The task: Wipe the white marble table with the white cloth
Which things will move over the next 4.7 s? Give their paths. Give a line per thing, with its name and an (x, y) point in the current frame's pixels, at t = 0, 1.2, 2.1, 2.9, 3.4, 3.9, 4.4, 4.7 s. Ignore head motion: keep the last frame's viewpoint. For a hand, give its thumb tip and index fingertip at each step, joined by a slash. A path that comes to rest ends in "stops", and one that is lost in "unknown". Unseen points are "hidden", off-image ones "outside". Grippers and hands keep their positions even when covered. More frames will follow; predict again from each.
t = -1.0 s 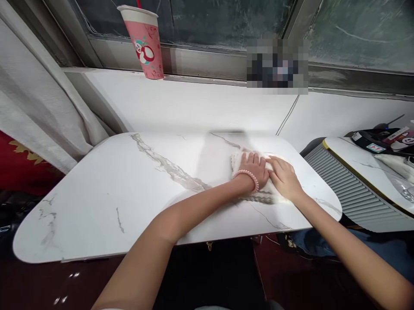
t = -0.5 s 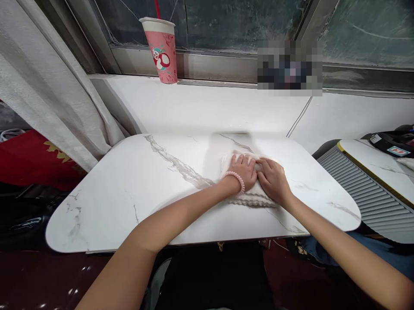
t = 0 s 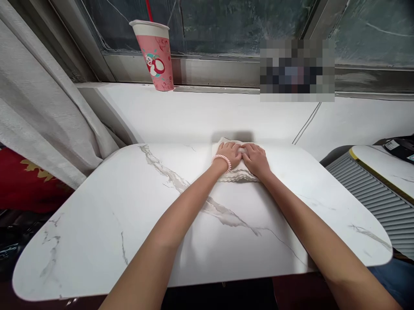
white cloth: (236, 161) (201, 224) (187, 161) (160, 185) (126, 225) (143, 171) (135, 165) (123, 186)
left hand: (240, 152)/(240, 147) (202, 208)/(204, 192) (186, 152)/(190, 146) (159, 174)/(164, 164) (129, 206)/(139, 190) (143, 162)/(147, 152) (135, 156)/(141, 148) (123, 173)/(130, 162)
right hand: (244, 153)/(240, 148) (208, 212)/(203, 195) (189, 153)/(186, 148) (162, 177)/(158, 166) (129, 215)/(125, 196) (143, 162)/(142, 158) (135, 157)/(137, 151) (121, 177)/(124, 167)

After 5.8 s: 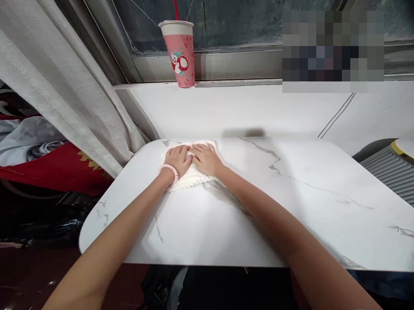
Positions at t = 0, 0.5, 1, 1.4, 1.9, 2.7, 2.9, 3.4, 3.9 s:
white cloth: (191, 165) (213, 153) (221, 188) (238, 216) (243, 166) (268, 159) (269, 169) (313, 219) (332, 205)
left hand: (190, 156)/(191, 149) (212, 143)/(212, 138) (218, 178)/(215, 166) (240, 201)/(234, 183) (246, 156)/(243, 149) (271, 150)/(265, 142) (274, 158)/(267, 149) (319, 203)/(302, 182) (338, 194)/(321, 175)
right hand: (194, 156)/(187, 150) (216, 144)/(210, 139) (223, 180)/(215, 170) (246, 205)/(234, 192) (250, 154)/(244, 150) (273, 149)/(266, 144) (277, 157)/(269, 151) (320, 203)/(306, 188) (338, 188)/(325, 179)

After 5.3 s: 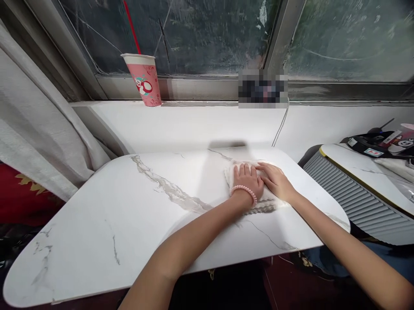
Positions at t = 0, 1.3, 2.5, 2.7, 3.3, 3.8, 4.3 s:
white cloth: (259, 188) (210, 165) (164, 239) (160, 219) (160, 171) (148, 168) (128, 195)
left hand: (260, 177)/(252, 167) (209, 157)/(210, 152) (165, 221)/(169, 204) (159, 205)/(163, 191) (160, 162)/(164, 156) (147, 158)/(151, 153) (128, 182)/(133, 174)
right hand: (261, 176)/(254, 169) (214, 156)/(210, 153) (171, 221)/(167, 206) (164, 205)/(162, 193) (161, 162)/(161, 158) (149, 157)/(150, 154) (130, 183)/(135, 174)

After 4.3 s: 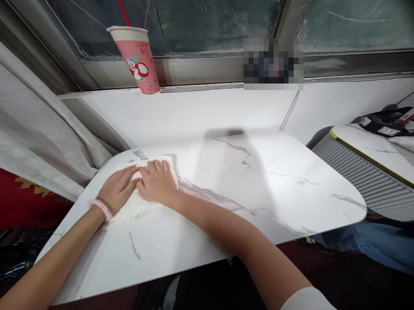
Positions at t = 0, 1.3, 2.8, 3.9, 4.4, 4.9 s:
white cloth: (138, 191) (157, 170) (187, 203) (211, 161) (215, 153) (230, 159)
left hand: (136, 178)/(139, 169) (157, 158)/(158, 153) (187, 190)/(186, 177) (211, 150)/(210, 145) (216, 145)/(215, 141) (231, 150)/(226, 142)
right hand: (138, 179)/(142, 170) (159, 159)/(158, 155) (192, 190)/(187, 180) (216, 151)/(210, 146) (221, 145)/(214, 141) (234, 151)/(228, 145)

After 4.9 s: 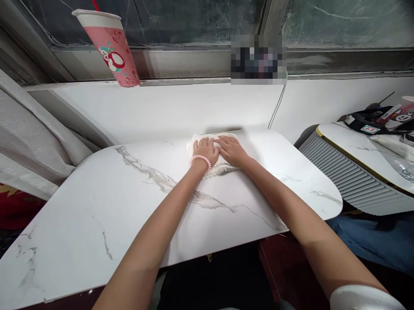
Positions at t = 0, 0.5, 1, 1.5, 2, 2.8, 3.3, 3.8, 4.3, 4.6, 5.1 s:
white cloth: (215, 156) (234, 189) (263, 181) (251, 162) (237, 145) (232, 148) (255, 204) (226, 216) (213, 173) (208, 155) (201, 143)
left hand: (215, 147)/(212, 139) (235, 176)/(230, 162) (265, 170)/(256, 157) (251, 150)/(245, 142) (238, 133)/(236, 131) (233, 139)/(230, 134) (256, 191)/(248, 173) (228, 199)/(225, 182) (212, 162)/(212, 153) (206, 146)/(207, 140) (198, 136)/(199, 133)
right hand: (219, 148)/(214, 141) (239, 177)/(228, 165) (266, 169)/(256, 160) (254, 149)/(246, 144) (241, 134)/(235, 131) (236, 140)/(230, 135) (258, 191)/(248, 176) (234, 201)/(225, 184) (217, 163)/(212, 154) (211, 146)/(207, 141) (202, 135)/(199, 133)

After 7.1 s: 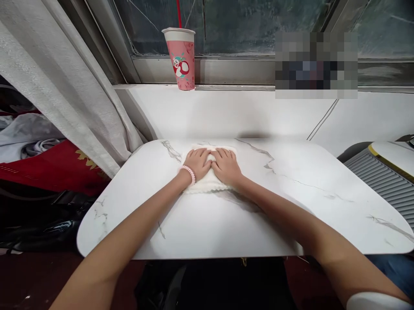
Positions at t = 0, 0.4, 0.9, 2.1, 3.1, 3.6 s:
white cloth: (210, 170) (203, 153) (182, 157) (163, 188) (171, 158) (175, 244)
left hand: (209, 161)/(210, 154) (202, 145)/(204, 140) (182, 148)/(183, 143) (164, 177)/(168, 167) (169, 150)/(171, 145) (173, 221)/(175, 200)
right hand: (214, 161)/(210, 154) (206, 145)/(203, 140) (184, 149)/(184, 144) (164, 181)/(167, 168) (171, 151)/(172, 146) (178, 228)/(173, 205)

